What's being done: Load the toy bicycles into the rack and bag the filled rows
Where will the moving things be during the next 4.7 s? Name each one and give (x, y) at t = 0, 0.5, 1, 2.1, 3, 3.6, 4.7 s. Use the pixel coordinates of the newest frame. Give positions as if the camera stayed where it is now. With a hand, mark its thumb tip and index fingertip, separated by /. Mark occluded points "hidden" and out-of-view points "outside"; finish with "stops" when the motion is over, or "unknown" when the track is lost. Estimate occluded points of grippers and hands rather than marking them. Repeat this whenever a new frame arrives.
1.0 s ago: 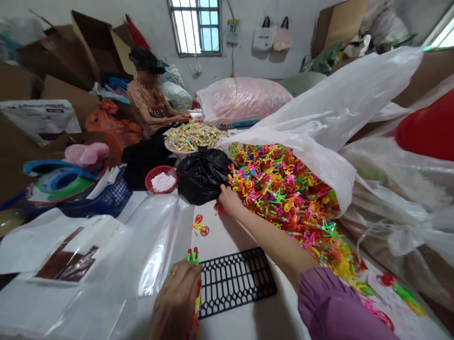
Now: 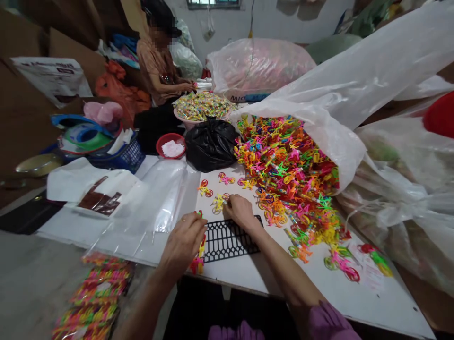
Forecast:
yellow toy bicycle with red wheels: (221, 203) (220, 216) (234, 215) (198, 218) stops
yellow toy bicycle with red wheels: hidden hidden hidden (267, 176) (221, 214) (220, 227) (202, 233)
left hand: (205, 227)/(208, 223) (228, 209)/(223, 209) (203, 213)/(199, 200) (208, 239)/(214, 232) (206, 215)/(206, 210) (198, 239)/(191, 233) (208, 247)/(210, 247)
right hand: (226, 205)/(229, 203) (226, 220)/(226, 218) (218, 225)/(223, 225) (269, 180)/(266, 182) (222, 221)/(223, 218) (220, 238)/(220, 239) (210, 248)/(205, 248)

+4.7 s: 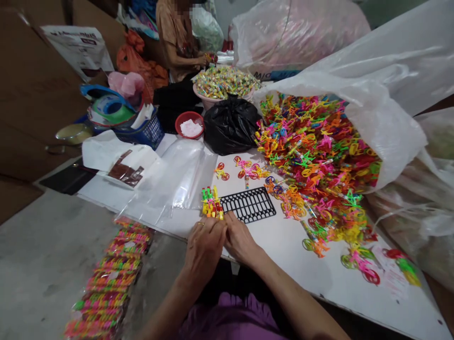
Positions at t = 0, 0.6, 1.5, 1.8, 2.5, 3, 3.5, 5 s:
black plastic rack: (241, 206) (240, 219) (249, 219) stops
yellow toy bicycle with red wheels: (219, 212) (214, 224) (215, 230) (215, 230) (215, 230) hidden hidden hidden
pink toy bicycle: (247, 172) (247, 172) (246, 169) (241, 180) (240, 202) (229, 195) (232, 197) (232, 197)
yellow and orange toy bicycle: (261, 173) (261, 173) (261, 173) (261, 173) (261, 173) (261, 173) (262, 166) (230, 218)
left hand: (225, 227)/(226, 227) (200, 208)/(200, 198) (219, 204)/(221, 201) (218, 204)/(221, 203) (216, 201)/(211, 191) (224, 206)/(230, 198) (224, 216)/(229, 210) (226, 224)/(232, 214)
right hand: (225, 228)/(220, 227) (220, 227)/(215, 224) (249, 176)/(252, 175) (241, 190)/(241, 188) (236, 209)/(235, 209) (227, 209)/(222, 203) (259, 179)/(253, 176) (230, 222)/(226, 220)

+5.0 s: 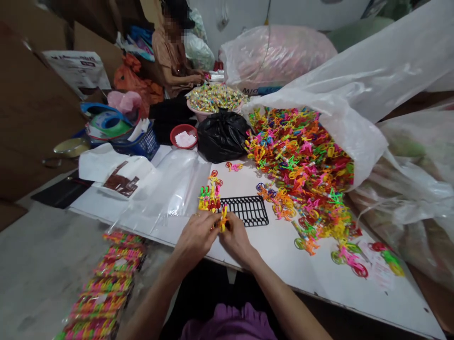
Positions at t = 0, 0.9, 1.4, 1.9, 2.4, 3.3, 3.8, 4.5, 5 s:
yellow and orange toy bicycle: (223, 219) (220, 232) (220, 232) (220, 232) hidden hidden hidden hidden hidden
orange toy bicycle with blue wheels: (265, 192) (266, 184) (240, 203) (230, 203) (229, 203) (229, 190) stops
orange and pink toy bicycle with yellow wheels: hidden hidden hidden hidden hidden (243, 185) (240, 187) (231, 218) (225, 212)
left hand: (220, 226)/(225, 216) (224, 205)/(225, 203) (221, 207)/(225, 203) (226, 210)/(227, 198) (224, 206)/(227, 204) (226, 215)/(230, 213) (224, 199)/(226, 198) (229, 225)/(229, 214) (226, 225)/(230, 221)
right hand: (225, 225)/(220, 223) (270, 180)/(269, 183) (235, 210)/(234, 209) (225, 212)/(222, 208) (225, 213)/(220, 208) (244, 199)/(241, 197) (242, 199)/(245, 198) (229, 226)/(224, 222) (230, 226)/(226, 224)

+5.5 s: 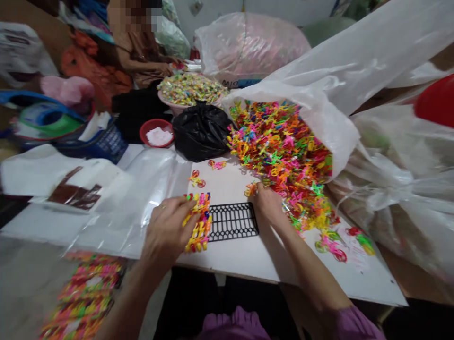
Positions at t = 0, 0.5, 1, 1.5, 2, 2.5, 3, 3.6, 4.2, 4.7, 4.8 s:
orange toy bicycle with green wheels: (252, 191) (229, 211) (214, 205) (212, 207) (203, 202) stops
green toy bicycle with red wheels: hidden hidden hidden hidden hidden (224, 188) (223, 223) (202, 222) (207, 239) stops
lime toy bicycle with red wheels: hidden hidden hidden hidden hidden hidden (215, 178) (215, 178) (211, 187) (183, 187) (183, 187)
left hand: (200, 219)/(200, 209) (209, 211)/(209, 208) (212, 211)/(214, 207) (215, 213)/(218, 206) (210, 219)/(215, 217) (201, 211)/(203, 212) (196, 209)/(199, 202) (207, 234)/(211, 229) (205, 213)/(206, 209) (204, 219)/(208, 214) (204, 219)/(209, 215)
right hand: (259, 195)/(258, 191) (219, 215)/(221, 216) (216, 214)/(212, 209) (215, 216)/(210, 211) (256, 161)/(251, 161) (232, 193)/(232, 192) (209, 227)/(207, 226) (211, 236)/(208, 236) (216, 185)/(216, 185) (235, 173)/(233, 173) (246, 170)/(244, 169)

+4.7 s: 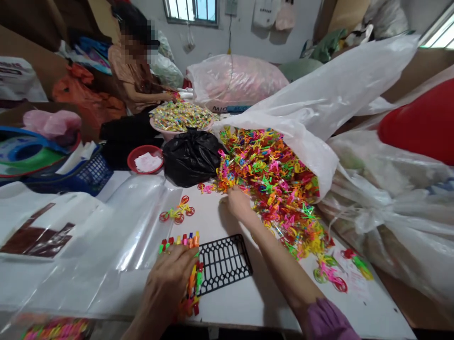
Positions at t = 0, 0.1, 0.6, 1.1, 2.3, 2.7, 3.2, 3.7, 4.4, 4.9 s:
pink and orange toy bicycle: hidden (234, 195) (219, 210) (216, 226) (206, 249) (194, 250) stops
lime and yellow toy bicycle: hidden hidden hidden (245, 209) (245, 209) (245, 209) (222, 212) (202, 216) (218, 261) (202, 273)
left hand: (194, 256)/(199, 248) (194, 257)/(199, 250) (200, 258)/(204, 259) (197, 247)/(199, 245) (201, 251)/(204, 248) (202, 264)/(207, 260) (198, 249)/(200, 249) (191, 225)/(181, 209) (187, 273)/(186, 260) (204, 292)/(206, 275)
right hand: (227, 197)/(225, 196) (238, 192)/(237, 190) (227, 216)/(223, 214) (219, 221)/(222, 220) (214, 243)/(210, 239) (218, 213)/(217, 212) (223, 223)/(225, 221) (213, 227)/(217, 226) (210, 268)/(210, 267) (206, 284)/(200, 278)

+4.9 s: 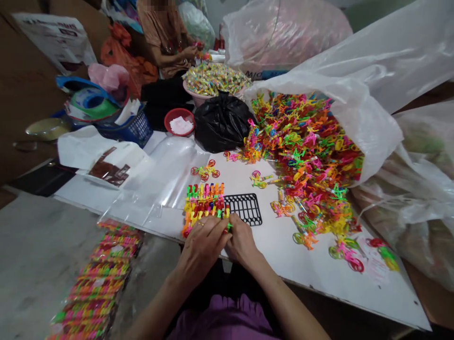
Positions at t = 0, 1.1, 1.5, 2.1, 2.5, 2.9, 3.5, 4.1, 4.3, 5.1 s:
lime and yellow toy bicycle: (228, 219) (228, 235) (228, 235) (228, 235) (228, 235) (228, 235) hidden hidden hidden hidden
yellow toy bicycle with pink wheel: (260, 179) (243, 198) (235, 208) (229, 192) stops
orange toy bicycle with yellow wheels: (282, 208) (282, 208) (282, 208) (277, 200) (249, 193) (247, 195) (245, 211) (237, 219) (235, 221) (227, 216)
left hand: (228, 233)/(231, 222) (231, 206)/(236, 201) (237, 208)/(238, 202) (230, 216)/(233, 213) (230, 195)/(231, 195) (232, 194)/(228, 181) (243, 216)/(239, 200) (232, 225)/(235, 216) (238, 230)/(237, 220) (233, 228)/(236, 220)
right hand: (227, 231)/(222, 227) (236, 206)/(233, 203) (232, 212)/(229, 205) (281, 196)/(275, 196) (250, 200)/(249, 197) (249, 209)/(248, 207) (243, 227)/(248, 226) (234, 224)/(231, 223) (231, 227)/(229, 223) (273, 183)/(269, 183)

